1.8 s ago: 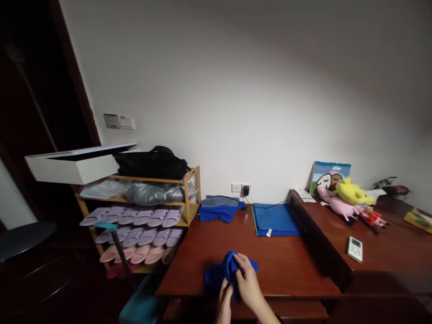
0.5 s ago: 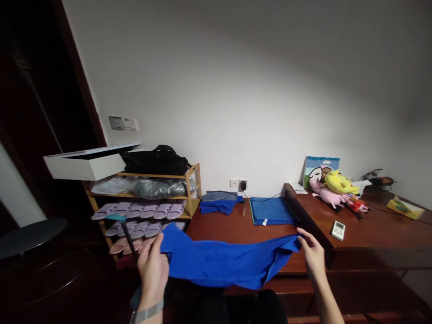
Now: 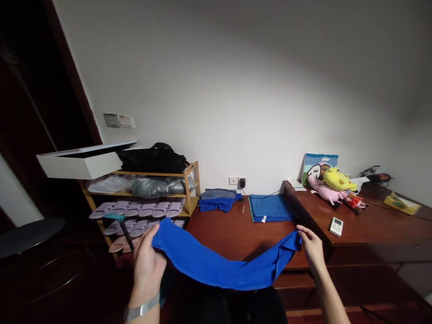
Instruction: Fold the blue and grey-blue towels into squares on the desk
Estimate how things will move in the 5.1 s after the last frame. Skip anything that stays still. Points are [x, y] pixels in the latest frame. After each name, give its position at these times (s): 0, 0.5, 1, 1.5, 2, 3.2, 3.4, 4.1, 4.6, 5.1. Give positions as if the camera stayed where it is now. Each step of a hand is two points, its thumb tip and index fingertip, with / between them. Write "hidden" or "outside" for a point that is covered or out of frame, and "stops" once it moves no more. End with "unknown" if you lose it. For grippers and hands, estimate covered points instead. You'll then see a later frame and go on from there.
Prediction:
bright blue towel: [228, 273] [239, 251] [252, 285] [239, 240] [230, 270] [235, 264] [228, 262] [238, 294] [243, 291] [237, 217]
left hand: [159, 224]/[155, 227] [239, 225]/[237, 226] [251, 241]/[248, 230] [231, 222]/[228, 219] [225, 230]/[223, 225] [180, 209]/[177, 207] [160, 211]/[157, 209] [156, 240]/[154, 241] [160, 252]/[158, 254] [176, 197]/[176, 196]
right hand: [300, 230]/[298, 227] [254, 236]/[248, 230] [251, 232]/[250, 228] [237, 271]/[238, 263] [258, 254]/[254, 254] [280, 284]/[287, 286] [297, 282]/[305, 285] [340, 293]/[354, 302] [341, 291]/[343, 294] [311, 209]/[309, 207]

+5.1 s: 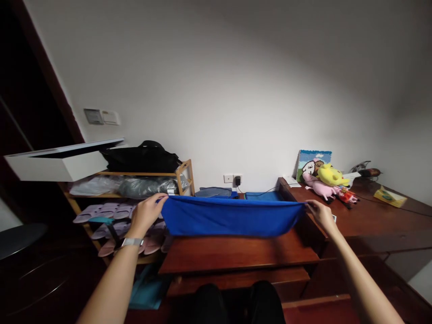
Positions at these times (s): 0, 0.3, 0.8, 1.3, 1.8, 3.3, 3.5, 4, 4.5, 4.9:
bright blue towel: [232, 217] [234, 218] [234, 240] stops
left hand: [166, 199]/[167, 198] [167, 229]/[169, 228] [178, 265]/[180, 262] [172, 269]/[174, 267] [173, 253]/[175, 253] [195, 230]/[193, 223] stops
right hand: [306, 206]/[304, 204] [300, 223]/[298, 221] [290, 258]/[288, 256] [294, 259]/[292, 259] [275, 238]/[272, 237] [225, 228]/[225, 221] [249, 226]/[249, 220] [274, 225]/[275, 219] [237, 225]/[237, 217] [260, 226]/[261, 220]

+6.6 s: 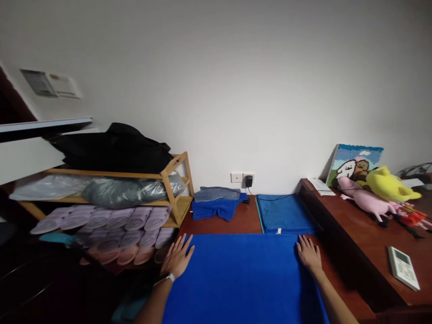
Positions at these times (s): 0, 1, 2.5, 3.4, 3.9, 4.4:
left hand: [192, 248]/[190, 236] [192, 247]/[191, 235] [193, 269]/[193, 253] [192, 273]/[193, 256] stops
right hand: [297, 245]/[298, 236] [300, 246]/[301, 237] [235, 264]/[236, 247] [283, 264]/[287, 250] [259, 272]/[264, 255] [291, 275]/[294, 259]

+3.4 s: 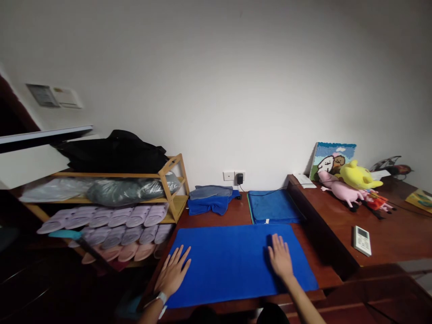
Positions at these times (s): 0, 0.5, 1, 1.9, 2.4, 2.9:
right hand: [268, 248]/[272, 237] [248, 256]/[252, 242] [275, 256]/[278, 243] [299, 258]/[302, 248] [237, 257]/[241, 242] [301, 250]/[307, 243]

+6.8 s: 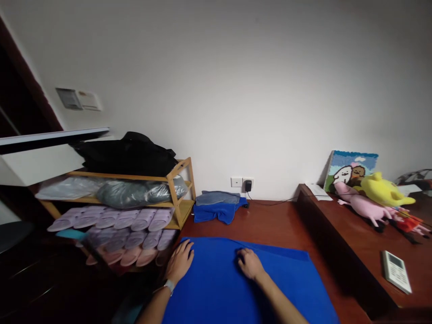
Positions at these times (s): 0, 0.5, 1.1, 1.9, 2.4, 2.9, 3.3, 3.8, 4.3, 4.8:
right hand: [240, 260]/[236, 255] [290, 235]/[290, 235] [299, 248]/[300, 240] [255, 247]/[258, 236] [297, 247]/[301, 238] [228, 247]/[232, 233] [254, 250]/[258, 238] [294, 250]/[299, 240] [234, 251]/[236, 238] [289, 248]/[291, 238]

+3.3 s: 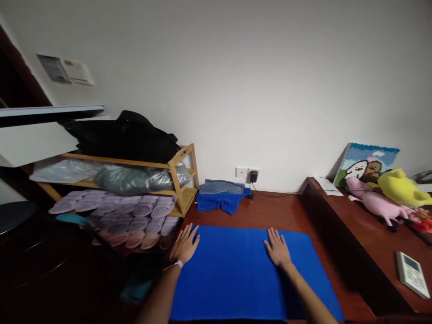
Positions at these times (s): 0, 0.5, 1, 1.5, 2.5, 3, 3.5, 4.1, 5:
bright blue towel: [252, 270] [252, 270] [252, 270] [252, 270] [252, 270] [246, 266] [236, 271] [215, 272] [212, 273]
right hand: [259, 241]/[263, 229] [299, 242]/[304, 233] [239, 241]/[241, 229] [294, 240]/[297, 231] [309, 238]/[304, 232] [307, 233]/[306, 230] [276, 211]/[274, 215] [201, 215]/[197, 215] [193, 223]/[188, 221]

